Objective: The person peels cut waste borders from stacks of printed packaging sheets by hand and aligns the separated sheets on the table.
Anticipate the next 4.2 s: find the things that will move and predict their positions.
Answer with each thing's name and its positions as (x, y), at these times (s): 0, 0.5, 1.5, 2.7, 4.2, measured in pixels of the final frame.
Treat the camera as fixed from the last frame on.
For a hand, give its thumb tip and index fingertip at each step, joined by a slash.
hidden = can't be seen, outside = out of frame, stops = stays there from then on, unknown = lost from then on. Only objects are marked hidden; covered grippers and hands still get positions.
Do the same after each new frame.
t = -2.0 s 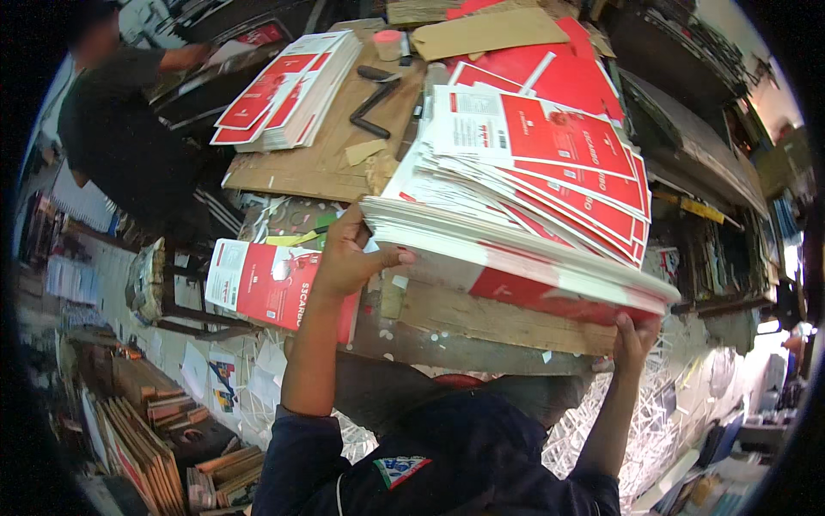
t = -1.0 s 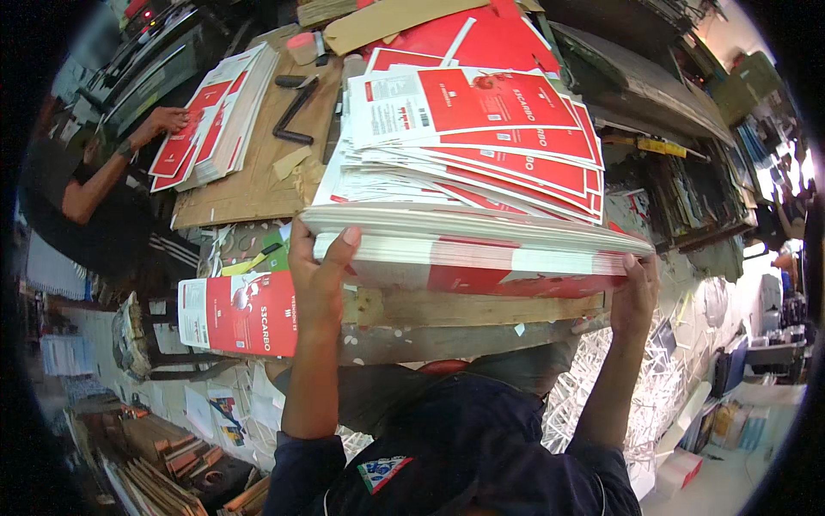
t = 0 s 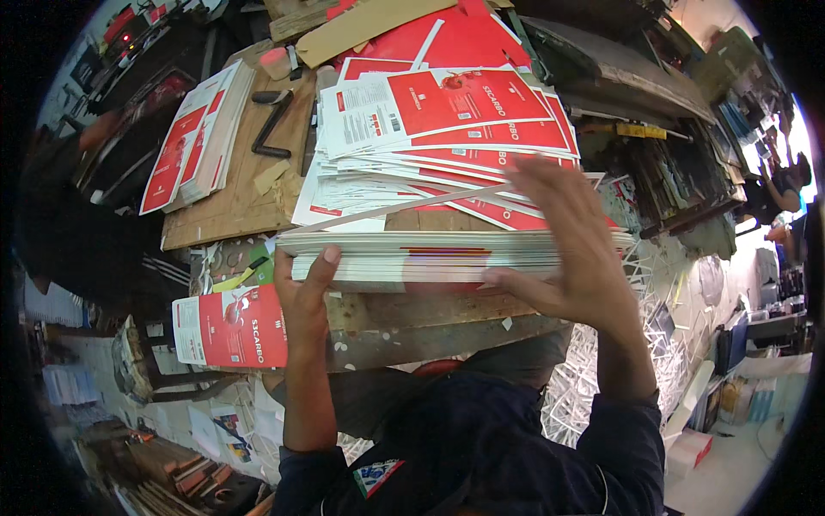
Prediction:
stack of red and white printed sheets: (451, 261) (443, 261) (445, 269) (475, 282) (283, 36)
bunch of white paper waste borders: hidden hidden (384, 226) (411, 209) (601, 166)
left hand: (333, 247)/(314, 227) (344, 243)/(320, 219) (354, 250)/(313, 226) (486, 319)/(460, 279) (159, 184)/(180, 161)
right hand: (515, 254)/(530, 168) (472, 252)/(481, 226) (451, 223)/(483, 258) (492, 238)/(490, 199) (657, 256)/(664, 247)

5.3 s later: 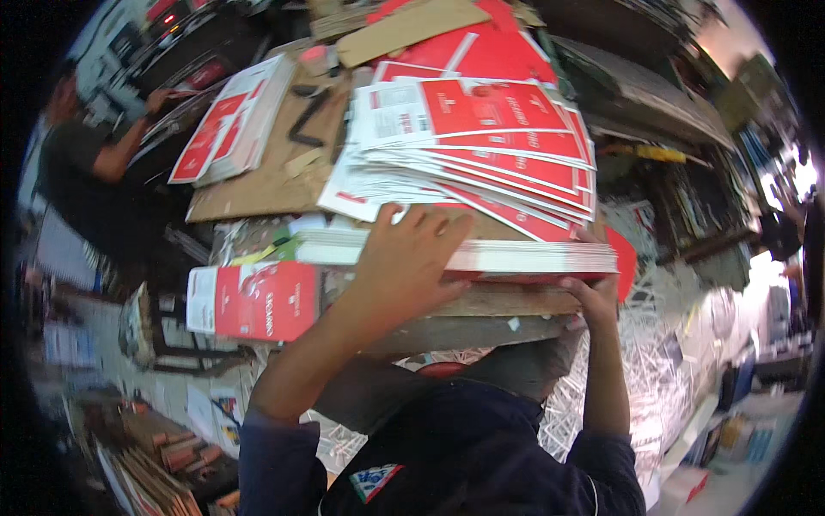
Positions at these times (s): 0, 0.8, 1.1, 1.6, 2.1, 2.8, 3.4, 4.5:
stack of red and white printed sheets: (464, 258) (440, 249) (436, 243) (438, 238) (448, 247) (444, 251) (304, 284) (235, 301)
left hand: (462, 292)/(458, 219) (383, 276)/(326, 216) (366, 268)/(330, 217) (322, 211)/(339, 206) (356, 255)/(340, 215) (377, 271)/(328, 227) (251, 285)/(243, 267) (186, 287)/(194, 293)
right hand: (558, 289)/(573, 235) (593, 279)/(613, 243) (619, 272)/(614, 236) (618, 239)/(605, 234) (623, 277)/(623, 248) (586, 284)/(603, 257) (455, 288)/(463, 253) (302, 290)/(311, 286)

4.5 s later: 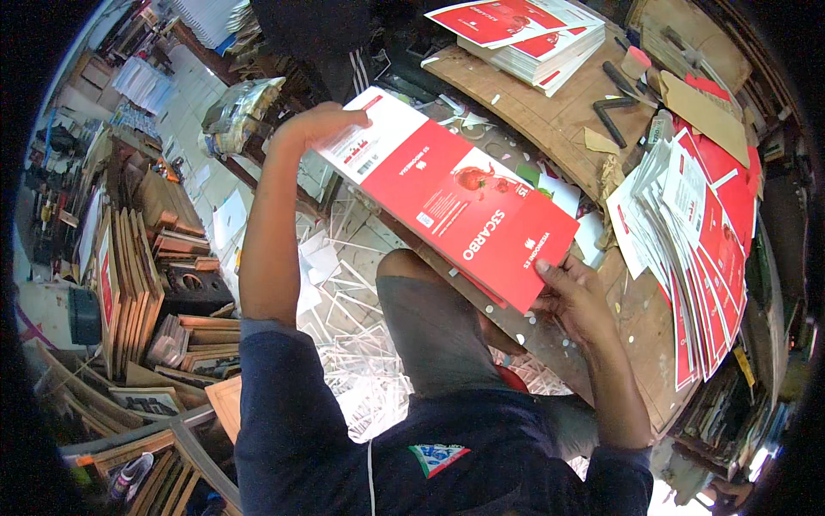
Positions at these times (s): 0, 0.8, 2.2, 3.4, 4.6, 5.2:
stack of red and white printed sheets: (449, 196) (449, 201) (447, 200) (469, 209) stops
stack of red and white printed sheets: (703, 217) (703, 217) (703, 217) (703, 217) (703, 217) (689, 232)
left hand: (369, 121)/(364, 131) (346, 176)/(341, 130) (529, 329)/(519, 286) (605, 291)/(604, 268) (680, 351)/(714, 302) unknown
right hand: (544, 260)/(537, 254) (553, 243)/(556, 228) (530, 217)/(548, 195) (713, 417)/(716, 402) unknown

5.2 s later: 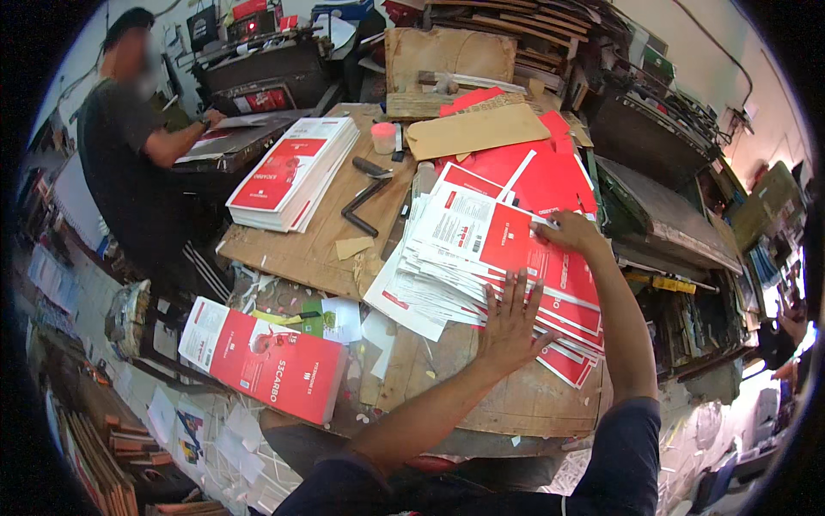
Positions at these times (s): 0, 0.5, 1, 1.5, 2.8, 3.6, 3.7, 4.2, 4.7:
stack of red and white printed sheets: (509, 248) (515, 251) (513, 244) (517, 246) (523, 357) (513, 351) (515, 351) (525, 342) (531, 347)
right hand: (535, 229)/(552, 227) (539, 229)/(554, 230) (540, 230)/(559, 233) (541, 239)/(565, 243) (540, 384)/(565, 335) (575, 397)/(607, 334) (593, 399)/(630, 337) (609, 392)/(639, 344) (619, 391)/(637, 356)

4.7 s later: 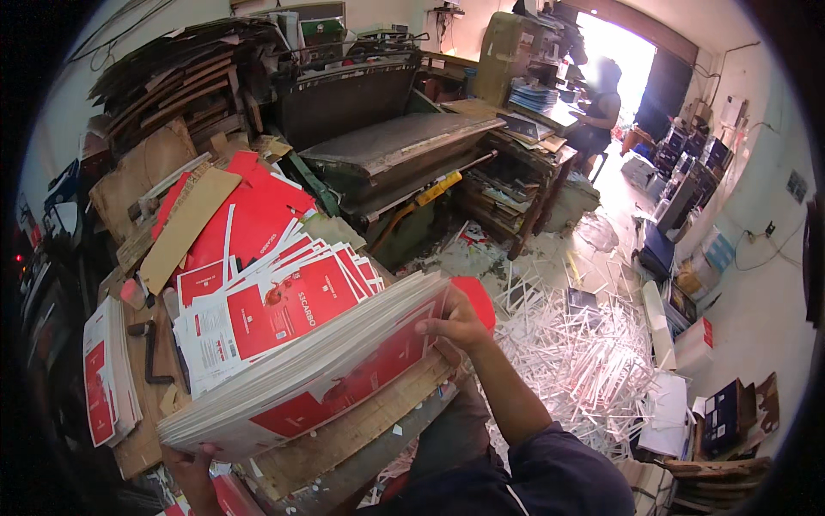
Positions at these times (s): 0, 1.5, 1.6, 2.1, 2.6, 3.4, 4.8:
stack of red and white printed sheets: (316, 368) (316, 395) (322, 393) (300, 391) (305, 390) (301, 390) (325, 370)
left hand: (206, 445)/(179, 418) (237, 469)/(169, 389) (258, 463)/(187, 380) (319, 423)/(267, 347) (316, 415)/(266, 348) (310, 413)/(272, 356) (315, 423)/(263, 366)
right hand: (417, 331)/(411, 290) (418, 353)/(412, 290) (419, 353)/(412, 292) (397, 377)/(408, 307) (384, 379)/(363, 351) (372, 380)/(362, 366) (333, 414)/(333, 388)

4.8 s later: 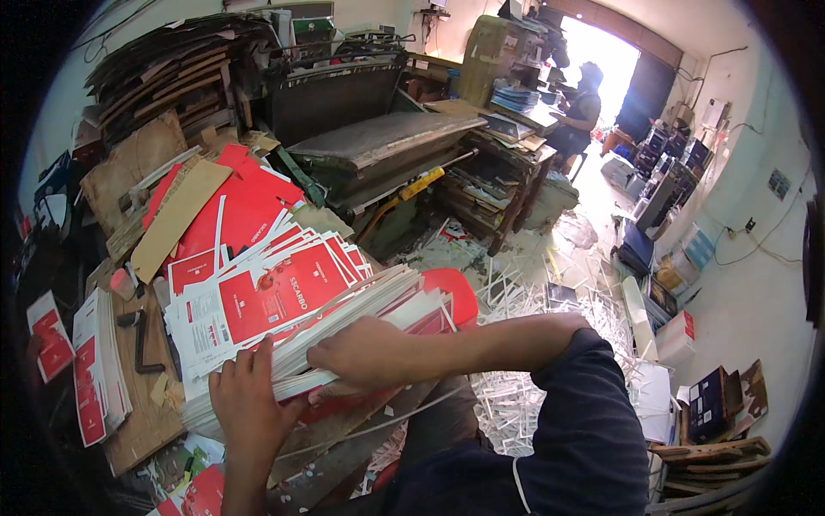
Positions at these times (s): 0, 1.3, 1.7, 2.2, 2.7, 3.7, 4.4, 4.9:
stack of red and white printed sheets: (322, 346) (321, 330) (299, 366) (292, 367) (291, 370) (339, 340) (141, 256) (314, 342)
bunch of white paper waste borders: hidden hidden (350, 381) (312, 424) (350, 422) (375, 447) (482, 417) hidden
left hand: (312, 401)/(261, 342) (280, 385)/(250, 346) (290, 387)/(279, 377) (286, 455)/(281, 452) (363, 488)/(301, 444) (277, 400)/(248, 368) (94, 360)/(73, 328) (252, 418)/(212, 378)
right hand: (330, 389)/(330, 363) (315, 407)/(313, 389) (324, 366)/(303, 334) (320, 372)/(296, 326) (319, 370)/(292, 326) (437, 366)/(447, 335) (571, 374)/(565, 365) (544, 309)/(556, 274)

